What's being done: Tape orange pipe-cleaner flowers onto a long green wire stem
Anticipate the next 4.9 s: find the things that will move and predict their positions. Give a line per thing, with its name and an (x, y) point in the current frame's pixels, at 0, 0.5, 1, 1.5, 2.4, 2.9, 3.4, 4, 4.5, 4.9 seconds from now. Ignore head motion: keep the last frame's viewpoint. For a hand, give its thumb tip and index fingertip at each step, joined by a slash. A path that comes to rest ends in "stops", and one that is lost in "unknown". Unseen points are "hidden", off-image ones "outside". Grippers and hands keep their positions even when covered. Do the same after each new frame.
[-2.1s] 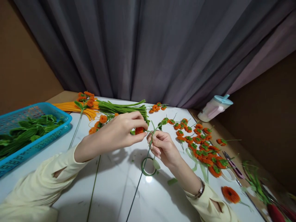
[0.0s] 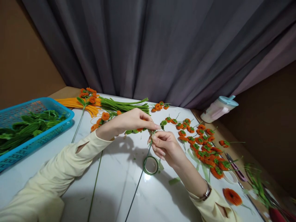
long green wire stem with orange flower and bud: (148, 154) (147, 155) (150, 154) (159, 155) (150, 155) (147, 154) (146, 154) (145, 155) (148, 156) (154, 158)
left hand: (160, 129)/(154, 133) (157, 133)/(152, 136) (161, 134)/(156, 137) (173, 139)/(168, 137) (158, 133)/(157, 119) (163, 136)/(152, 138) (159, 136)/(148, 139) (154, 133)/(144, 139) (154, 134)/(149, 141) (166, 141)/(153, 144)
right hand: (151, 137)/(152, 144) (150, 139)/(151, 146) (154, 140)/(149, 142) (160, 146)/(157, 149) (152, 142)/(150, 149) (151, 139)/(149, 147) (149, 139)/(146, 143) (149, 141)/(149, 150) (150, 142)/(152, 150) (155, 147)/(151, 147)

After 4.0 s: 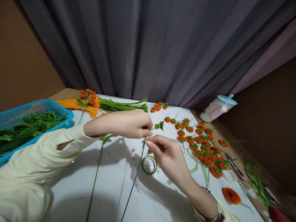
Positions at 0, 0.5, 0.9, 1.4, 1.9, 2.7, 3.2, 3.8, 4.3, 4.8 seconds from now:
long green wire stem with orange flower and bud: (142, 154) (144, 155) (150, 157) (162, 163) (166, 164) (151, 154) (147, 153) (146, 153) (150, 154) (153, 152)
left hand: (151, 133)/(141, 139) (151, 134)/(145, 140) (161, 140)/(149, 143) (171, 149)/(161, 156) (177, 146)/(169, 160) (162, 125)/(147, 133) (156, 124)/(145, 134) (161, 126)/(152, 133) (162, 124)/(157, 138) (162, 124)/(157, 130)
right hand: (146, 140)/(146, 149) (146, 141)/(149, 149) (151, 146)/(148, 147) (161, 159)/(158, 161) (167, 163)/(167, 168) (155, 131)/(157, 136) (152, 131)/(153, 140) (152, 133)/(152, 143) (154, 136)/(154, 140) (155, 133)/(157, 136)

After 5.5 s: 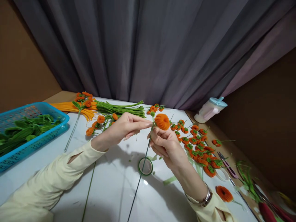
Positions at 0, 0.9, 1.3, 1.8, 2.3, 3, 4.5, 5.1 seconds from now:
long green wire stem with orange flower and bud: (147, 153) (146, 155) (146, 155) (143, 153) (140, 142) (139, 143) (140, 145) (140, 146)
left hand: (153, 124)/(149, 133) (154, 130)/(137, 138) (144, 128)/(144, 122) (143, 103)/(140, 114) (107, 116)/(109, 113) (143, 158)/(137, 163) (145, 123)/(142, 134) (146, 126)/(146, 133)
right hand: (149, 133)/(153, 140) (146, 136)/(148, 143) (147, 133)/(150, 140) (144, 129)/(147, 138) (140, 126)/(143, 135) (140, 125)/(142, 133) (139, 133)/(143, 138) (141, 133)/(141, 140)

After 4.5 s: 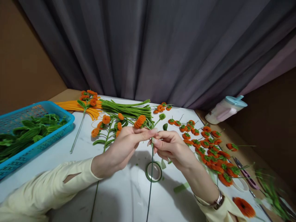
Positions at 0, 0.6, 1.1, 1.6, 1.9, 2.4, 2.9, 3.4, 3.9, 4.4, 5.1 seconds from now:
long green wire stem with orange flower and bud: (153, 155) (153, 157) (149, 158) (158, 161) (161, 162) (151, 160) (148, 160) (149, 160) (150, 160) (152, 162) (149, 162)
left hand: (159, 129)/(155, 142) (159, 133)/(159, 141) (163, 133)/(163, 144) (173, 121)/(176, 132) (174, 134)/(176, 140) (166, 133)/(160, 141) (162, 129)/(160, 129) (158, 129)/(154, 136) (154, 128)/(154, 127) (148, 132)/(142, 111) (155, 134)/(157, 141)
right hand: (151, 140)/(155, 146) (153, 141)/(153, 148) (151, 138)/(155, 147) (161, 131)/(167, 140) (161, 143)/(163, 148) (153, 139)/(154, 142) (151, 135)/(153, 146) (147, 135)/(152, 146) (149, 136)/(153, 146) (152, 135)/(156, 147) (147, 140)/(149, 146)

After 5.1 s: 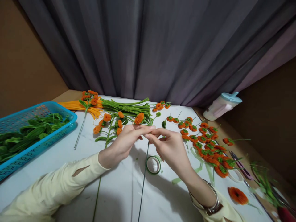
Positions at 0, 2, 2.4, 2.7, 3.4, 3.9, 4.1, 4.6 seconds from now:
orange pipe-cleaner flower: hidden hidden hidden hidden (193, 107) (169, 117) (165, 120) (163, 122)
right hand: (146, 133)/(147, 139) (200, 124)/(191, 122) (191, 129)/(185, 130) (192, 129)/(189, 132) (184, 113)/(184, 109) (167, 120)/(166, 115) (163, 122)/(162, 114) (160, 124)/(160, 117)

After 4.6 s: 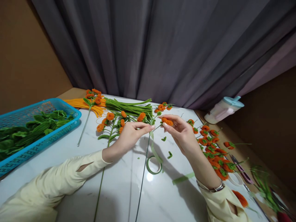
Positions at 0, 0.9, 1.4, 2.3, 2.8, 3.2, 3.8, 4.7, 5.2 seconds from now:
orange pipe-cleaner flower: (167, 122) (163, 122) (159, 122) (159, 122) (161, 123) (160, 120) (160, 119) (158, 119) (157, 120)
left hand: (156, 127)/(155, 130) (155, 128)/(157, 130) (155, 130)/(156, 134) (158, 131)/(153, 136) (157, 132)/(152, 136) (159, 132)/(153, 135) (160, 132)/(155, 136) (158, 131)/(153, 133) (156, 130)/(152, 138)
right hand: (164, 124)/(164, 117) (160, 125)/(160, 119) (164, 125)/(157, 123) (161, 124)/(167, 123) (166, 124)/(164, 121) (163, 121)/(161, 120) (162, 120)/(162, 122) (152, 138)/(155, 138) (153, 139)/(156, 144)

